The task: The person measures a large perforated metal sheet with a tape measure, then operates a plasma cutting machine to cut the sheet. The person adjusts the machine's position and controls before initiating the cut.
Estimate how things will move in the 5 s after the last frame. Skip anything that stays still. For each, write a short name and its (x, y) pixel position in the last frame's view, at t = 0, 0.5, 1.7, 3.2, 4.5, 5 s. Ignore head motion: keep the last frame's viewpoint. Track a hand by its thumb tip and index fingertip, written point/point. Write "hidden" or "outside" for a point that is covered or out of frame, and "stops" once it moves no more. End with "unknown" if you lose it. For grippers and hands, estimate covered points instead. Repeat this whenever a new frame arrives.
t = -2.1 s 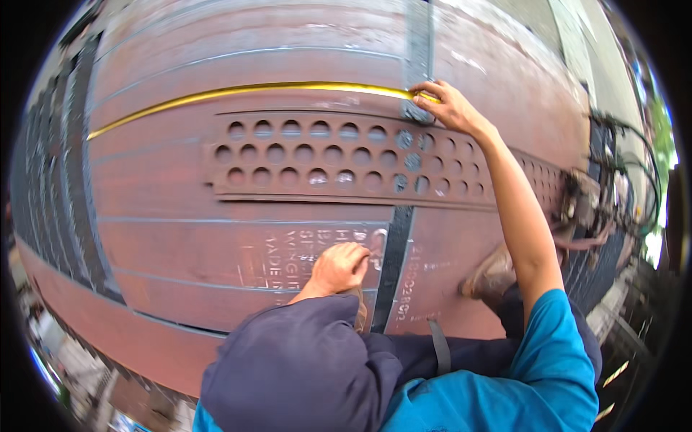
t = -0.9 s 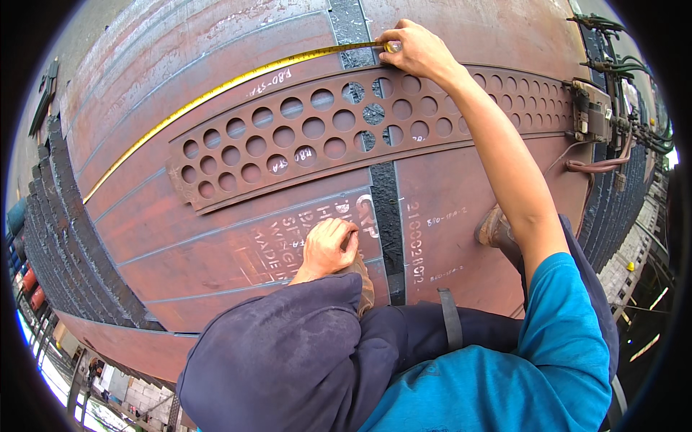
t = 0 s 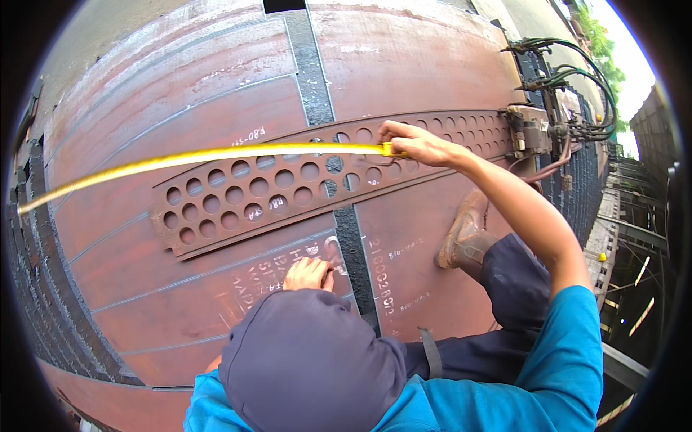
yellow tape measure: (391, 149) (509, 211) hidden (615, 185) (493, 139) (522, 152)
portable torch cutting machine: (532, 130) (532, 130) (537, 134) (463, 128) (479, 130) (479, 126)
left hand: (332, 273)/(329, 268) (320, 281)/(318, 276) (484, 233)/(475, 225) (424, 126)/(425, 128) (497, 323)/(493, 326) (583, 253)/(579, 251)
right hand: (391, 147)/(381, 142) (511, 201)/(505, 187) (523, 135)/(530, 136) (616, 199)/(602, 187) (493, 131)/(484, 139) (523, 145)/(518, 151)

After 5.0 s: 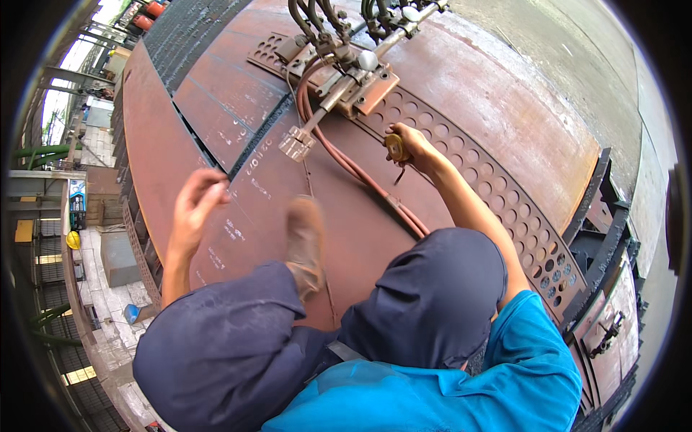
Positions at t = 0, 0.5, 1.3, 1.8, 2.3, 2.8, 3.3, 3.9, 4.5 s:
yellow tape measure: (396, 147) (450, 223) (439, 338) (532, 244) (491, 282) (474, 293) (480, 299) stops
left hand: (219, 188)/(223, 176) (448, 217)/(442, 222) (489, 140)/(483, 139) (421, 214)/(423, 209) (426, 213)/(427, 210) (421, 217)/(424, 214) (470, 209)/(472, 206) (458, 305)/(483, 284) (461, 309)/(485, 292)
right hand: (392, 127)/(387, 136) (445, 220)/(461, 211) (447, 325)/(446, 320) (544, 232)/(536, 236) (499, 272)/(499, 276) (480, 286)/(483, 291) (482, 294)/(487, 297) (480, 291)/(484, 295) (476, 296)/(482, 297)

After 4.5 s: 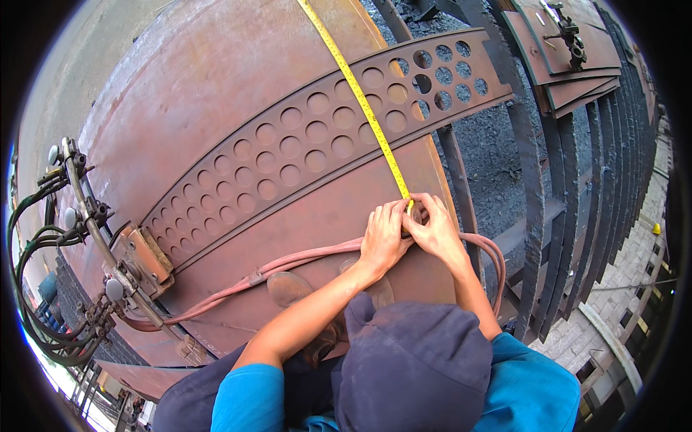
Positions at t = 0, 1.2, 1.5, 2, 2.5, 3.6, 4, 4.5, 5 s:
right hand: (405, 216)/(414, 199) (483, 102)/(473, 108) (484, 106)/(474, 113) (484, 108)/(475, 115) (485, 110)/(476, 117) (484, 113)/(476, 122) (505, 148)/(492, 162) (508, 115)/(482, 111) (504, 120)/(482, 121)

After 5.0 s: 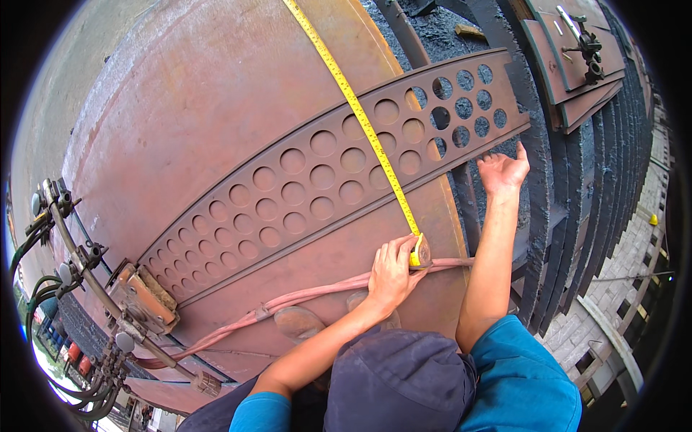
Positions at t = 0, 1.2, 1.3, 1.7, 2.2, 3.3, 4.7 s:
right hand: (518, 142)/(492, 139) (525, 149)/(498, 153) (528, 141)/(492, 127) (524, 142)/(492, 133) (527, 146)/(494, 145) (514, 142)/(489, 131) (519, 150)/(494, 133)

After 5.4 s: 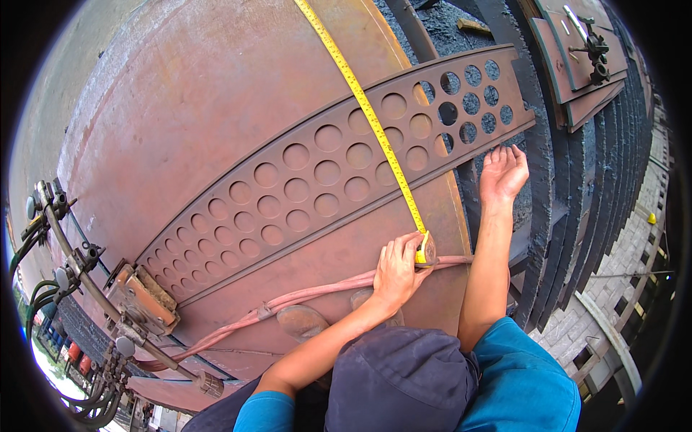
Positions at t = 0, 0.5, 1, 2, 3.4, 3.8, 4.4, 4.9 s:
yellow tape measure: (425, 251) (422, 253) (420, 256) (422, 257) (418, 253) (357, 261) (205, 416) outside
left hand: (430, 264)/(420, 237) (425, 265)/(420, 234) (425, 264)/(418, 235) (427, 267)/(418, 236) (425, 258)/(418, 229) (366, 272)/(355, 243) (182, 421)/(176, 401) outside
right hand: (514, 146)/(504, 136) (437, 214)/(437, 205) (419, 224)/(424, 218) (419, 223)/(424, 221) (417, 215)/(420, 209) (359, 48)/(335, 52) (142, 347)/(136, 327) (151, 276)/(156, 279)

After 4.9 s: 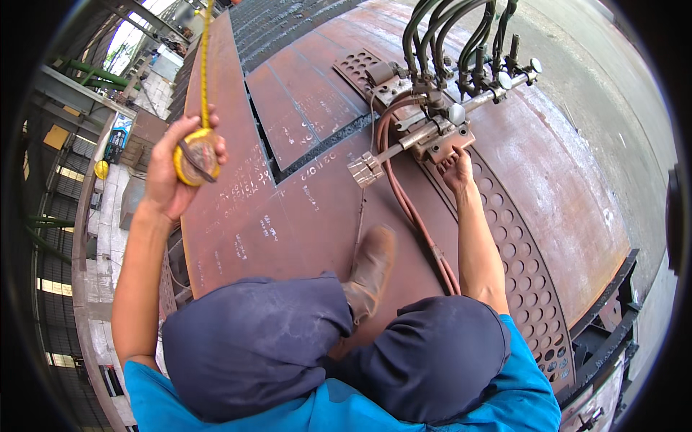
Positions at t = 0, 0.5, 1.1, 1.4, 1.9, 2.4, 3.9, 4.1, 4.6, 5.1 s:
yellow tape measure: (198, 158) (249, 137) (283, 176) (301, 191) (300, 151) (255, 168) (279, 151) (286, 152) (278, 163) (291, 174)
portable torch cutting machine: (424, 113) (452, 138) (502, 209) (518, 247) stops
pair of red gas hoses: (411, 213) (411, 213) (411, 213) (411, 213) (443, 208) (486, 310) (364, 362) (363, 345) (451, 299) (507, 240)
left hand: (194, 115)/(219, 110) (252, 108)/(263, 109) (288, 160)/(294, 162) (305, 174)/(310, 176) (302, 136)/(308, 138) (267, 162)/(272, 164) (286, 134)/(292, 138) (288, 140)/(294, 144) (285, 147)/(292, 151) (299, 174)/(305, 175)
right hand: (454, 145)/(447, 147) (490, 191)/(484, 191) (561, 318)/(555, 318) (557, 393)/(567, 395) (410, 226)/(413, 211) (434, 318)/(443, 315) (347, 380)/(344, 389) (354, 361)/(347, 369) (384, 328)/(382, 351) (324, 142)/(325, 156)

